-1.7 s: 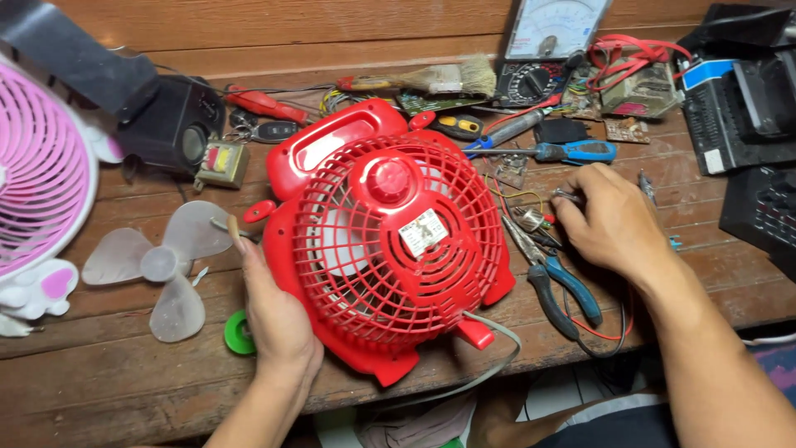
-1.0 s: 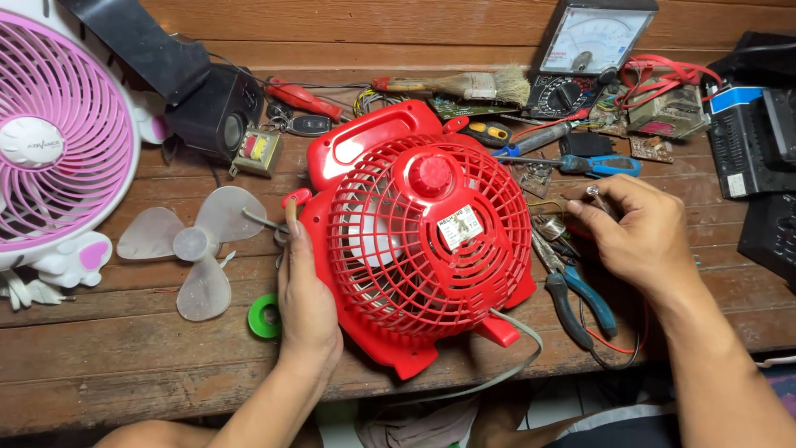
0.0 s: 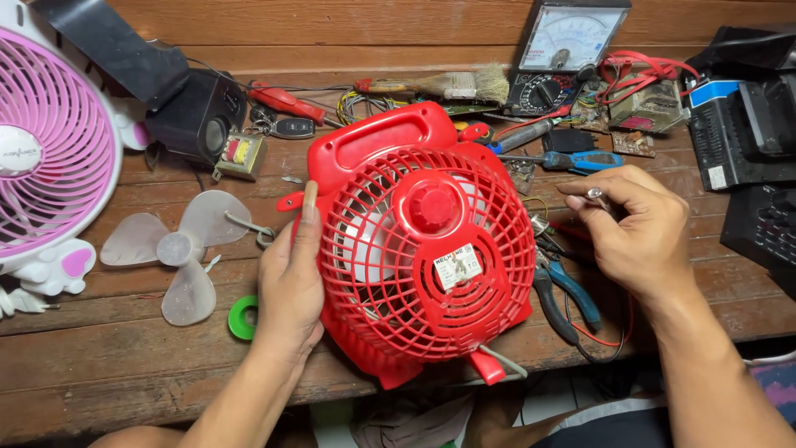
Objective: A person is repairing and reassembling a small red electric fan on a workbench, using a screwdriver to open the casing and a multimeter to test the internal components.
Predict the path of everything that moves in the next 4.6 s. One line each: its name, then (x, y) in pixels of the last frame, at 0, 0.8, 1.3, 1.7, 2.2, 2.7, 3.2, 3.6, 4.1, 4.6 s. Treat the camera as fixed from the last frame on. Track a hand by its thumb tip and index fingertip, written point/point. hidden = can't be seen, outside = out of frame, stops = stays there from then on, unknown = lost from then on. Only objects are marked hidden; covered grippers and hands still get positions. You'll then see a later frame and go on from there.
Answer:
red electric fan: (420, 244) (381, 182) (390, 192) (396, 199) (399, 204) (400, 208) stops
slim metal-capped screwdriver: (598, 199) (550, 359) (449, 363) (445, 366) (436, 368) (429, 368) (506, 366) (462, 345) (424, 327) (422, 328)
left hand: (309, 208)/(314, 185) (270, 244)/(266, 208) (303, 259)/(296, 224) (279, 278)/(279, 243) (301, 271)/(284, 249) (304, 273)/(285, 252) (316, 268)/(298, 246) (316, 266)/(298, 244) (320, 265)/(307, 241) (324, 267)/(307, 244)
right hand: (578, 197)/(572, 191) (507, 308)/(484, 312) (436, 320)/(412, 323) (426, 323)/(421, 325) (424, 326)/(413, 327) (431, 323)/(408, 328) (523, 385)/(466, 339) (455, 355)/(453, 337) (454, 347)/(438, 340) (439, 343)/(426, 324)

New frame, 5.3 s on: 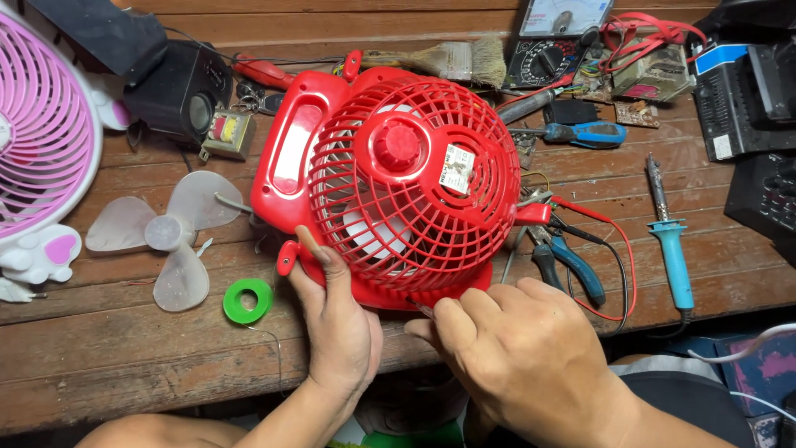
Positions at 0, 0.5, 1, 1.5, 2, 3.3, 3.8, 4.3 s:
right hand: (413, 329)/(463, 342) (424, 318)/(450, 327) (432, 316)/(427, 296) (448, 320)/(447, 307) (446, 324)/(439, 313) (450, 328)/(438, 315) (448, 326)/(436, 315) (430, 320)/(426, 305)

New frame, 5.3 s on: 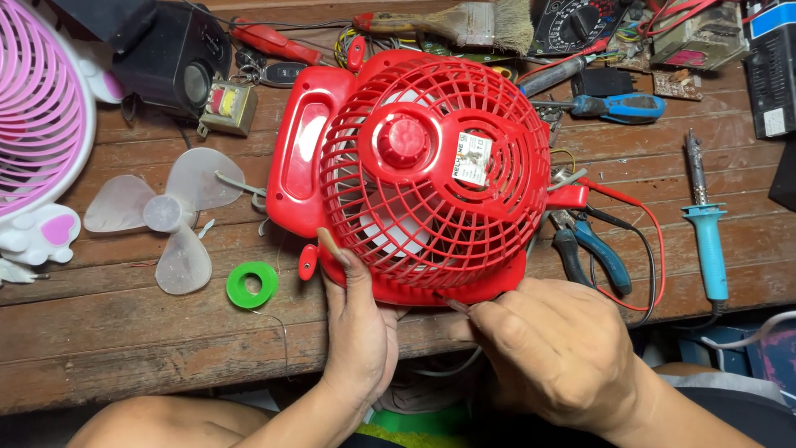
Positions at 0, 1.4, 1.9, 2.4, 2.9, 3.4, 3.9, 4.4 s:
red electric fan: (415, 178) (415, 178) (416, 180) (460, 146) (487, 123) (411, 201) (525, 108) (489, 130)
slim metal-capped screwdriver: (459, 306) (558, 303) (608, 234) (649, 176) hidden hidden hidden hidden
left hand: (336, 254)/(313, 226) (337, 255)/(313, 222) (337, 252)/(333, 210) (326, 204)/(329, 146) (356, 174)/(400, 155) (404, 188)/(423, 176) (397, 212)/(422, 198) (423, 245)/(423, 204)
right hand: (466, 329)/(473, 313) (549, 316)/(564, 296) (656, 158)/(620, 158) (634, 158)/(625, 146) (653, 202)/(662, 130) (605, 257)/(623, 176) (652, 109)/(646, 116) (626, 92)/(606, 117)

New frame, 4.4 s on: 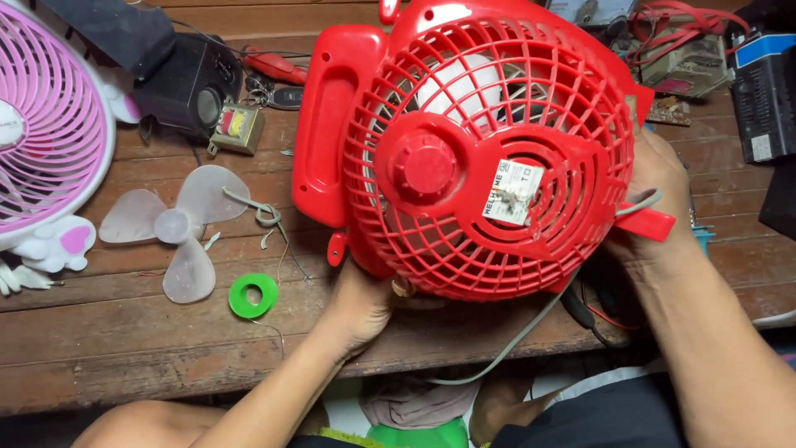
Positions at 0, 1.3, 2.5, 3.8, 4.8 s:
red electric fan: (473, 149) (413, 190) (414, 196) (414, 196) (419, 189)
left hand: (414, 255)/(418, 216) (396, 307)/(407, 310) (364, 311)/(488, 310) (401, 301)/(359, 268) (304, 194)/(287, 186)
right hand: (608, 115)/(590, 138) (555, 131)/(523, 137) (454, 391)/(430, 369) (477, 327)/(467, 319) (452, 318)/(448, 308)

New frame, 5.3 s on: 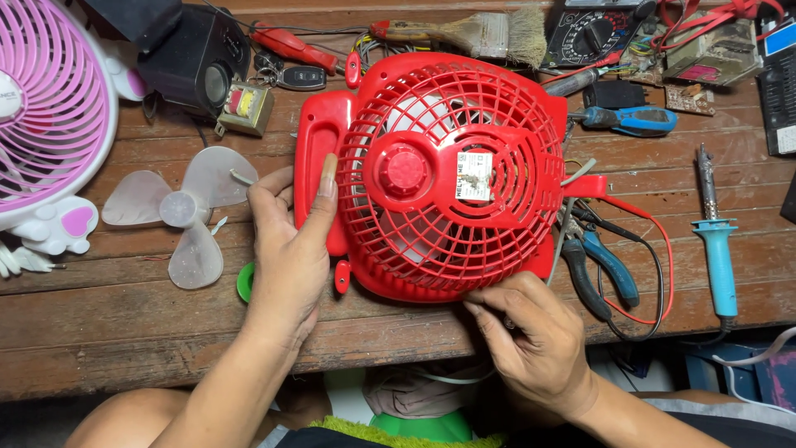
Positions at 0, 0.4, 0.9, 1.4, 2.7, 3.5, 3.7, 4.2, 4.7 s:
right hand: (475, 304)/(471, 297) (472, 296)/(481, 299) (562, 317)/(530, 287) (522, 314)/(516, 288) (503, 317)/(505, 302) (505, 320)/(502, 307) stops

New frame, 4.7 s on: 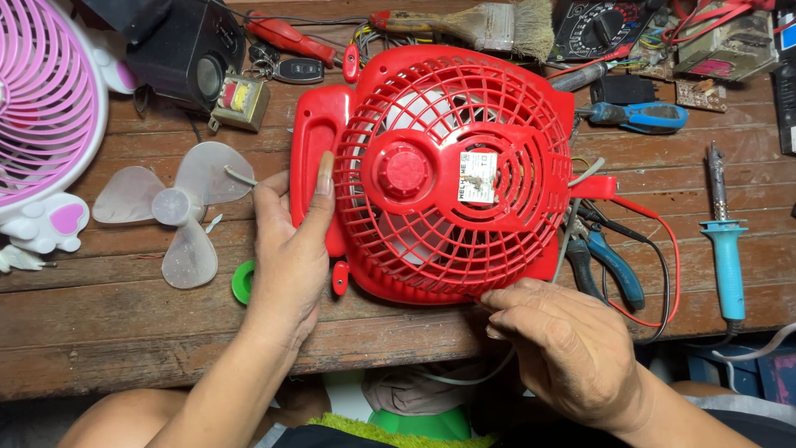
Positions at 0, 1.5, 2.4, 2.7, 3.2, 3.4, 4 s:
slim metal-capped screwdriver: (488, 307) (491, 307) (483, 307) (515, 336) (548, 341) (553, 338) (539, 326)
left hand: (323, 173)/(309, 173) (309, 182)/(312, 187) stops
right hand: (509, 329)/(501, 317) (513, 327)/(512, 322) (478, 327)/(506, 321) (501, 333)/(499, 314) (505, 332)/(512, 315) (507, 331)/(516, 314) (503, 322)/(506, 307)

